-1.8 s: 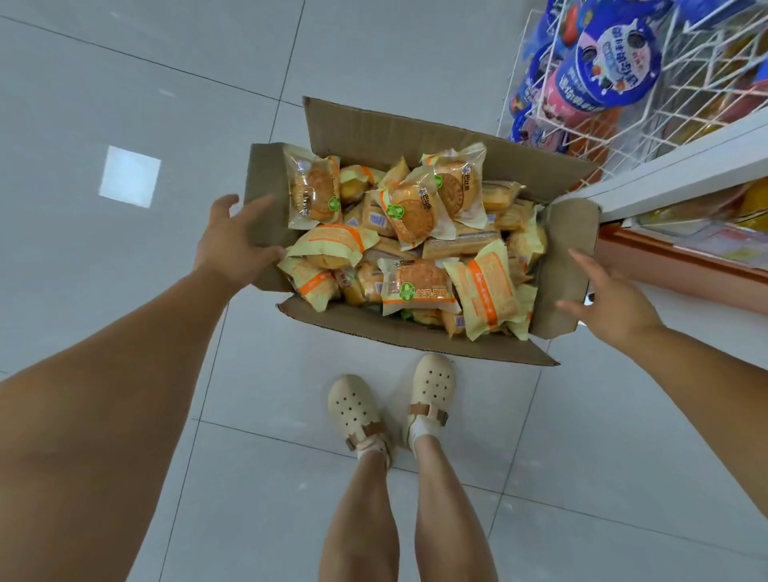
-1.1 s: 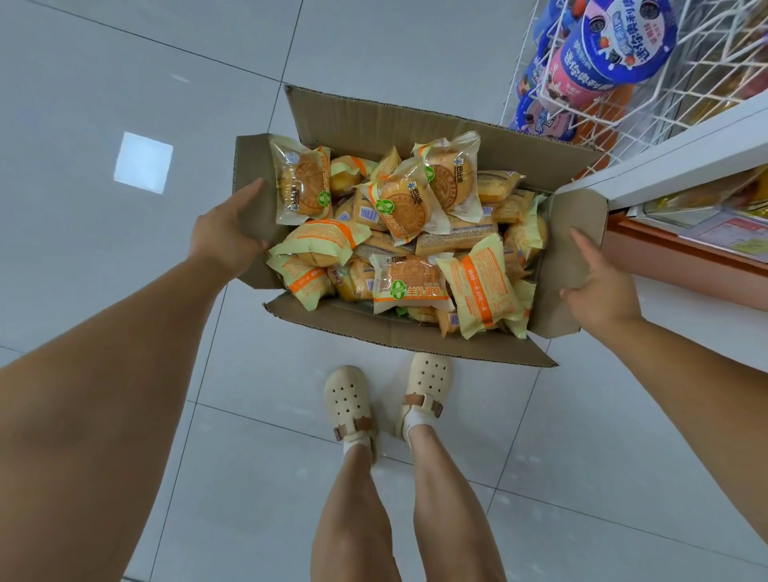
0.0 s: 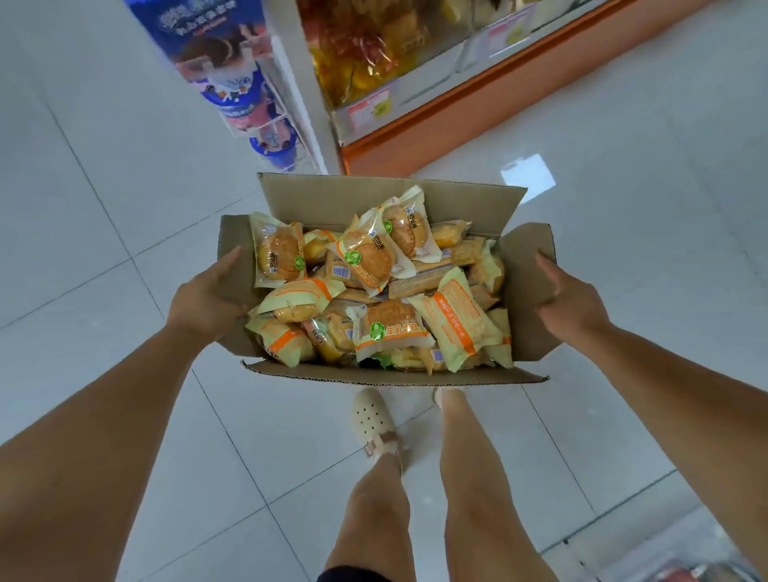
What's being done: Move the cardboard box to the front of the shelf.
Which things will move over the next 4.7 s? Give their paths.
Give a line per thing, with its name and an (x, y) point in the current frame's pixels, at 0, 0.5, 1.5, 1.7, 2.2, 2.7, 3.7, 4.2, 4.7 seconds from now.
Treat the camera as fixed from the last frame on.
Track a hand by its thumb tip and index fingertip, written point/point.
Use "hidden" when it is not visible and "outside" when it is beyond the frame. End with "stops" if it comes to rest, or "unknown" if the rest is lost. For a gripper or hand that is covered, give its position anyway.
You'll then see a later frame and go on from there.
open cardboard box: (386, 286) (585, 259) outside outside outside outside outside outside outside
left hand: (251, 304)/(235, 246) (463, 220)/(475, 158) outside outside outside outside outside outside outside
right hand: (552, 307)/(538, 252) (761, 347)/(766, 294) outside outside outside outside outside outside outside

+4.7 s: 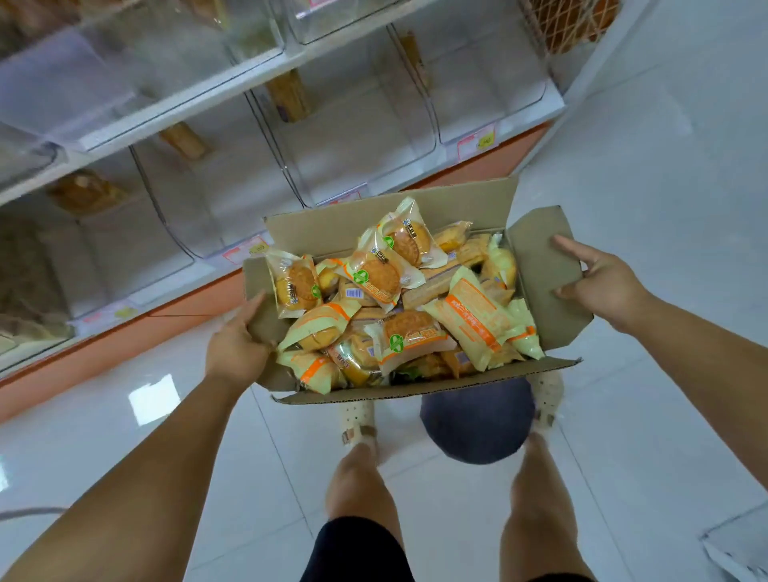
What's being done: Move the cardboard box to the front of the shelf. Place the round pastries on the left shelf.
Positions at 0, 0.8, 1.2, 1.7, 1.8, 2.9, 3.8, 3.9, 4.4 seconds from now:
open cardboard box: (410, 294) (408, 270) (417, 290) (416, 300) stops
wrapped round pastry: (408, 236) (408, 236) (408, 236) (408, 236) (408, 236) (393, 289) (398, 287) (397, 282) (394, 279)
wrapped round pastry: (378, 272) (378, 272) (378, 272) (378, 272) (378, 272) (361, 299) (360, 274) (363, 270) (346, 280)
left hand: (273, 345)/(265, 292) (319, 329)/(299, 298) (332, 350)/(309, 314) (357, 294)/(333, 265) (382, 291)/(359, 262) (364, 291)/(351, 271) (360, 265)/(355, 247) (360, 263)/(354, 247) (343, 272)/(329, 251)
right hand: (553, 292)/(550, 236) (511, 237)/(500, 198) (522, 258)/(513, 220) (459, 248)/(448, 227) (438, 258)/(429, 236) (394, 267)/(395, 241) (406, 269)/(405, 247) (404, 269)/(402, 243) (396, 270)/(388, 236)

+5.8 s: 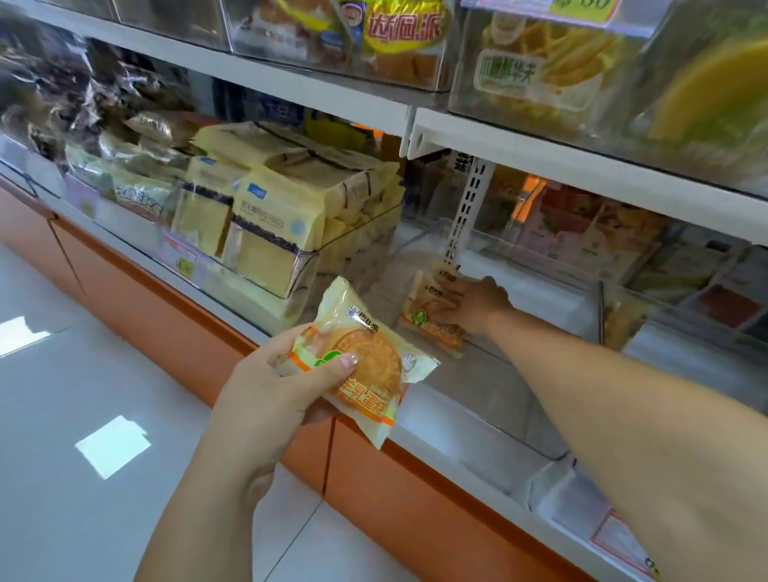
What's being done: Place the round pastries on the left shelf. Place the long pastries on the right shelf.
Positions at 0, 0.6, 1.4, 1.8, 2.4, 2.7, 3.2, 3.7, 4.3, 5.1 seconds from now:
wrapped round pastry: (360, 362) (400, 364) (419, 328) (426, 332) stops
left hand: (354, 364)/(342, 331) (402, 356)/(389, 322) (415, 363)/(342, 295) (443, 366)/(388, 294) outside outside outside outside outside outside
right hand: (426, 311)/(445, 279) (428, 352)/(407, 321) (421, 339)/(438, 305) (467, 329)/(490, 277) outside outside outside outside outside outside

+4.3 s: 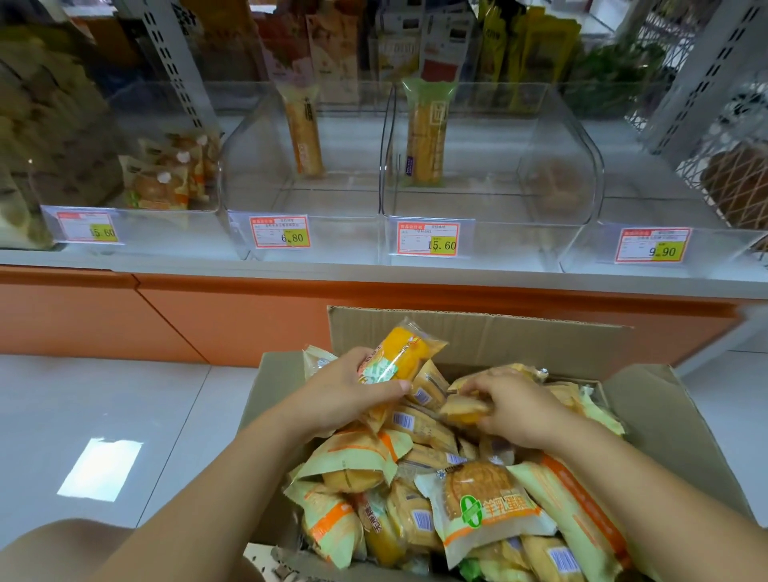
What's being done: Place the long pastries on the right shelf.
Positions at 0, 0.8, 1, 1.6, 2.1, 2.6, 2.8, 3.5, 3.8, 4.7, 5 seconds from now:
wrapped long yellow pastry: (394, 366) (400, 366) (408, 365) (449, 310) (549, 163) (548, 130) (552, 135) (612, 101) (686, 100) (648, 176) (641, 181)
wrapped long yellow pastry: (472, 409) (474, 380) (476, 375) (522, 329) (710, 157) (611, 166) (608, 181) stops
left hand: (411, 380)/(388, 354) (414, 410)/(408, 367) (412, 423)/(411, 360) (467, 368)/(452, 302) (568, 215)/(551, 172) (568, 169)/(540, 138) (571, 171)/(545, 149) (648, 136)/(615, 102) (657, 140)/(610, 85) (623, 169)/(603, 110) (624, 171)/(605, 112)
right hand: (479, 417)/(456, 384) (470, 381)/(448, 362) (468, 391)/(457, 354) (516, 347)/(506, 313) (694, 164)/(707, 136) (590, 165)/(599, 174) (590, 178)/(592, 185) (648, 86)/(625, 91) (676, 94)/(689, 76) (646, 162)/(642, 155) (645, 166)/(640, 143)

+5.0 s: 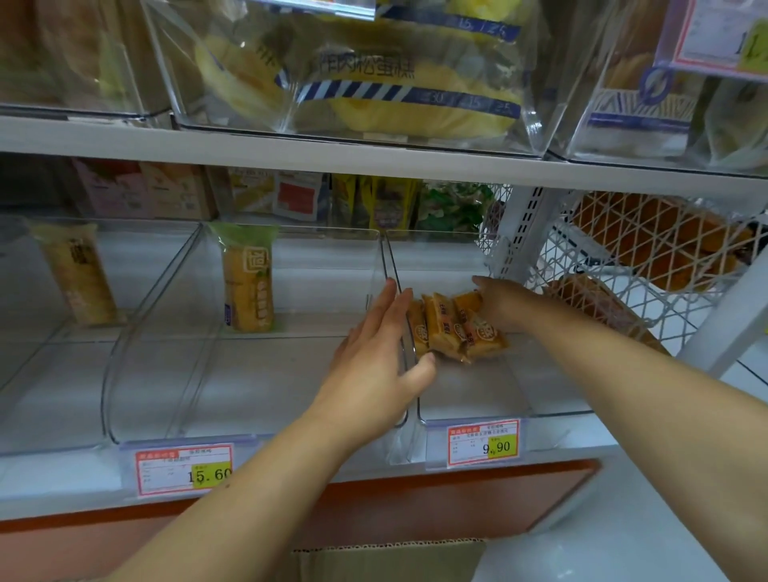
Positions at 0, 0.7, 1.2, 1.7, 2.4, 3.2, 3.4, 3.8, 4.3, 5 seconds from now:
wrapped long yellow pastry: outside outside outside outside outside outside outside outside (288, 578) (339, 349)
wrapped long yellow pastry: outside outside outside outside outside outside outside outside outside (430, 382)
left hand: (438, 351)/(413, 280) outside outside outside outside outside outside outside outside/(320, 523) (359, 365)/(348, 327)
right hand: (480, 310)/(475, 283) outside/(347, 546) outside outside outside outside outside/(325, 578) outside/(365, 539) outside/(352, 560) (419, 400)/(446, 397)

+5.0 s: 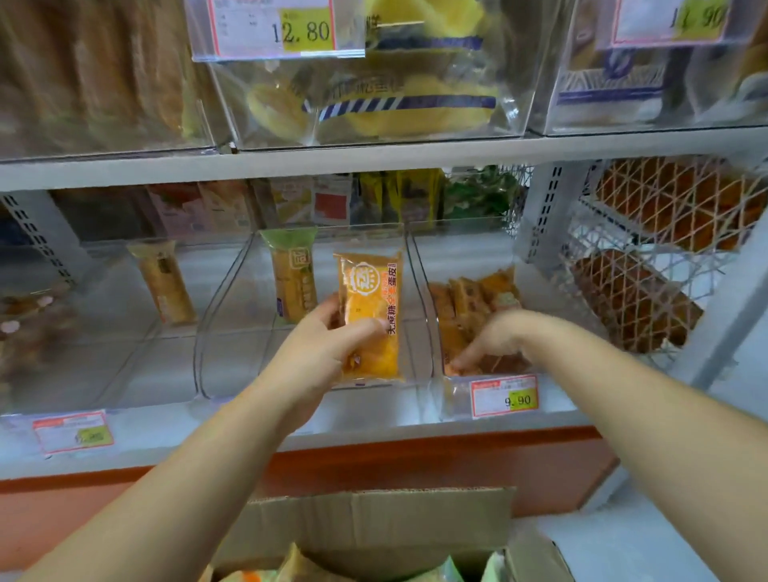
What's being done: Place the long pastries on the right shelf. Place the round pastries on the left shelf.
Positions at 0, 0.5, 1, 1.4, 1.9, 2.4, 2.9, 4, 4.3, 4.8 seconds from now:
wrapped long yellow pastry: (370, 317) (380, 328) (511, 294) (496, 347) (495, 351) (494, 357) (494, 357) hidden hidden hidden
left hand: (386, 327)/(377, 301) (401, 340)/(393, 314) (465, 278)/(433, 249) (454, 330)/(426, 272) (456, 330)/(427, 271) (437, 349)/(417, 289) outside outside/(215, 558) outside/(142, 557) outside
right hand: (447, 366)/(472, 364) (459, 293)/(466, 296) (524, 292)/(529, 264) (493, 344)/(503, 346) (501, 358)/(501, 329) (494, 320)/(497, 288) outside outside outside outside

